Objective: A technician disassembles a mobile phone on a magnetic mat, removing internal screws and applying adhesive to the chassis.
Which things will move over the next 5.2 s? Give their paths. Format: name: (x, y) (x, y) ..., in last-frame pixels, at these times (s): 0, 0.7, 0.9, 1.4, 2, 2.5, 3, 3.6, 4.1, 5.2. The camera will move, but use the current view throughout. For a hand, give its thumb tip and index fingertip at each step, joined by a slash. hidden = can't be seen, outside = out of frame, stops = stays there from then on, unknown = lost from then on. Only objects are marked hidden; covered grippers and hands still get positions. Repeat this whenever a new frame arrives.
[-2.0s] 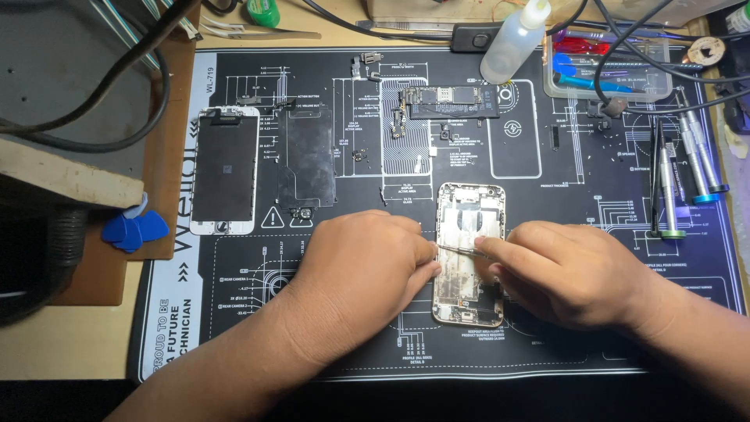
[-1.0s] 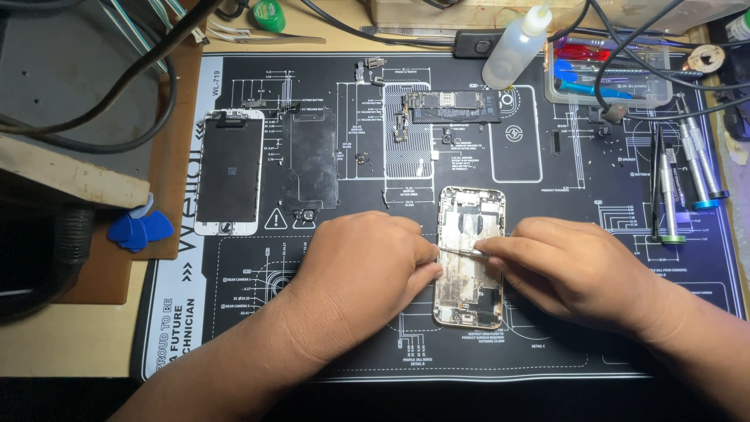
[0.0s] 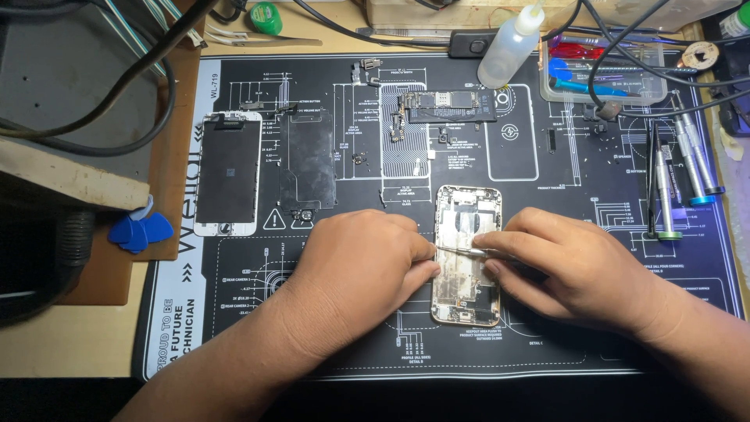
left hand: (435, 265)/(419, 273) (436, 266)/(421, 270) (435, 266)/(423, 268) (440, 254)/(437, 242) (387, 188)/(382, 189) (370, 183)/(370, 181) (374, 192)/(368, 197) (373, 191)/(371, 191) (430, 261)/(409, 267) (424, 245)/(430, 241)
right hand: (491, 270)/(477, 241) (493, 266)/(478, 243) (496, 269)/(477, 242) (502, 267)/(481, 241) (506, 260)/(487, 234) (506, 262)/(486, 235) (503, 263)/(485, 236) (502, 269)/(485, 244) (493, 277)/(476, 256) (497, 272)/(479, 246)

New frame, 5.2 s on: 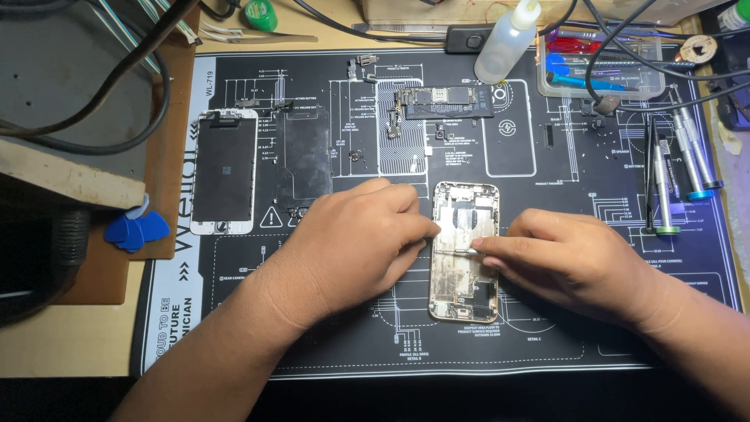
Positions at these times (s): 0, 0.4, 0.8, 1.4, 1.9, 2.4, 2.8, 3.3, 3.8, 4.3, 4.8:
silver precision screwdriver with red cap: (476, 252) (476, 250) (533, 251) (588, 218) (512, 179) (480, 216) (482, 216) (470, 189) (491, 169) (514, 157) (514, 158)
left hand: (421, 241)/(428, 237) (427, 247)/(408, 244) (423, 256)/(410, 245) (422, 258)/(412, 251) (428, 260)/(408, 251) (427, 260)/(413, 249) (426, 260)/(414, 249) (425, 261)/(419, 247) (431, 248)/(435, 246) (444, 261)/(422, 268) (443, 262)/(423, 269)
right hand: (495, 269)/(477, 243) (491, 268)/(475, 240) (527, 256)/(513, 250) (581, 231)/(564, 210) (489, 214)/(508, 111) (461, 238)/(499, 185) (463, 237)/(507, 186) (460, 226)/(477, 133) (476, 195)/(515, 100) (493, 180)/(556, 88) (492, 178)/(556, 88)

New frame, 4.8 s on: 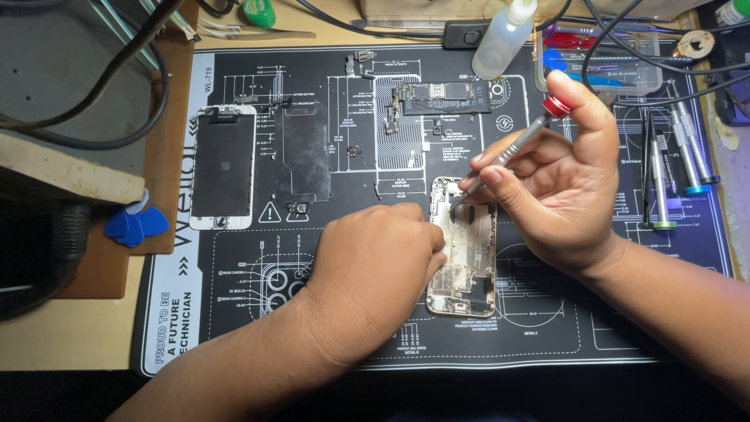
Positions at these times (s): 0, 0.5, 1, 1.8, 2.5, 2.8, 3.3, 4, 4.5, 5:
silver precision screwdriver with red cap: (510, 152) (508, 157) (509, 159) (511, 157) (514, 160) (512, 160) (511, 160) (517, 161) (546, 172) (575, 184)
left hand: (440, 257)/(421, 264) (441, 261)/(430, 257) (442, 263)/(411, 268) (435, 240)/(427, 251) (352, 170)/(337, 178) (367, 193)/(348, 190) (354, 203)/(352, 205) (362, 193)/(355, 191) (433, 312)/(426, 224) (436, 331)/(435, 207)
right hand: (488, 173)/(551, 82) (486, 180)/(548, 88) (487, 181)/(549, 90) (490, 177)/(553, 87) (495, 178)/(560, 89) (495, 180)/(558, 88) (494, 179)/(555, 88) (499, 178)/(566, 87) (540, 176)/(532, 167) (581, 197)/(592, 182)

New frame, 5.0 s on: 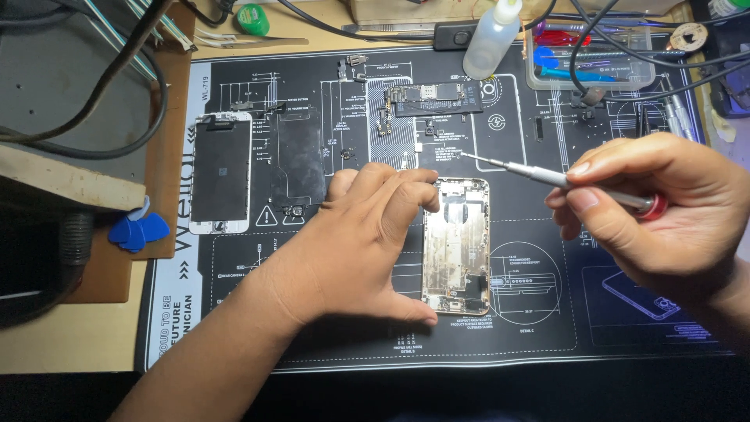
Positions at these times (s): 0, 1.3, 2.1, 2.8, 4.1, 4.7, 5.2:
silver precision screwdriver with red cap: (565, 182) (551, 191) (512, 218) (517, 201) (514, 203) (509, 205) (508, 203)
left hand: (432, 330)/(427, 208) (455, 340)/(451, 219) (471, 341)/(438, 195) (474, 337)/(438, 191) (474, 337)/(438, 191) (469, 335)/(443, 196) (467, 336)/(440, 193)
right hand: (571, 195)/(582, 179) (514, 204)/(553, 220) (519, 224)/(504, 195) (530, 208)/(512, 182) (526, 210)/(509, 188) (521, 215)/(508, 192) (520, 215)/(502, 186)

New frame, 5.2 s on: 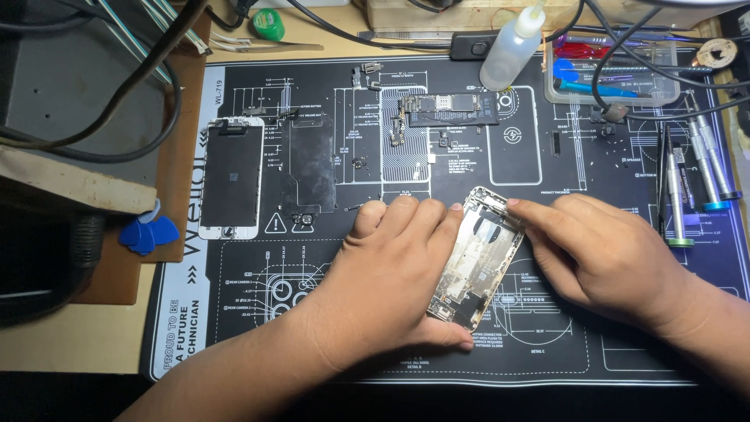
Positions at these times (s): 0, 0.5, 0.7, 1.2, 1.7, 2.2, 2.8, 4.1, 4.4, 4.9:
silver precision screwdriver with red cap: (520, 219) (519, 220) (526, 218) (526, 219) (537, 221) (535, 219) (535, 212) (503, 208) (534, 204) (522, 234)
left hand: (474, 354)/(451, 208) (473, 354)/(450, 208) (473, 354)/(451, 207) (473, 353)/(451, 206) (472, 350)/(451, 206) (474, 352)/(451, 207) (483, 375)/(449, 203) (429, 201)/(439, 185) (414, 214)/(428, 193) (456, 236)/(450, 238)
right hand: (532, 231)/(515, 202) (526, 231)/(512, 208) (534, 231)/(515, 203) (532, 232)/(513, 206) (531, 237)/(516, 201) (532, 230)/(520, 203) (538, 225)/(524, 197) (514, 223)/(484, 198) (531, 216)/(516, 173) (528, 242)/(512, 214)

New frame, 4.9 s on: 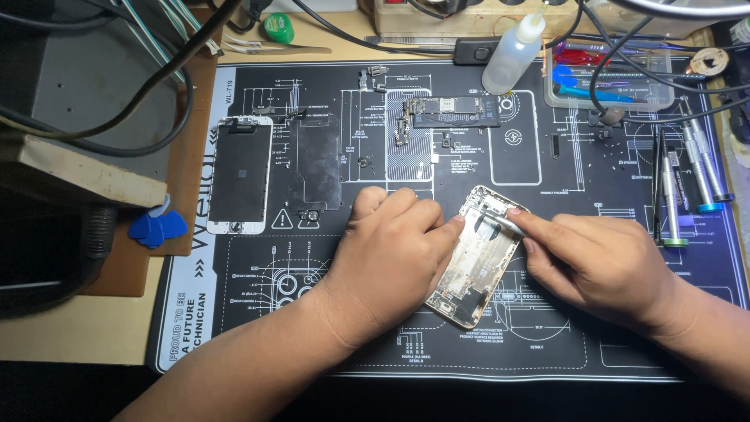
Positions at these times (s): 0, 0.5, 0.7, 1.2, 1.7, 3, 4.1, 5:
silver precision screwdriver with red cap: (521, 232) (519, 230) (518, 230) (519, 229) (519, 229) (503, 219) (532, 228) (524, 227)

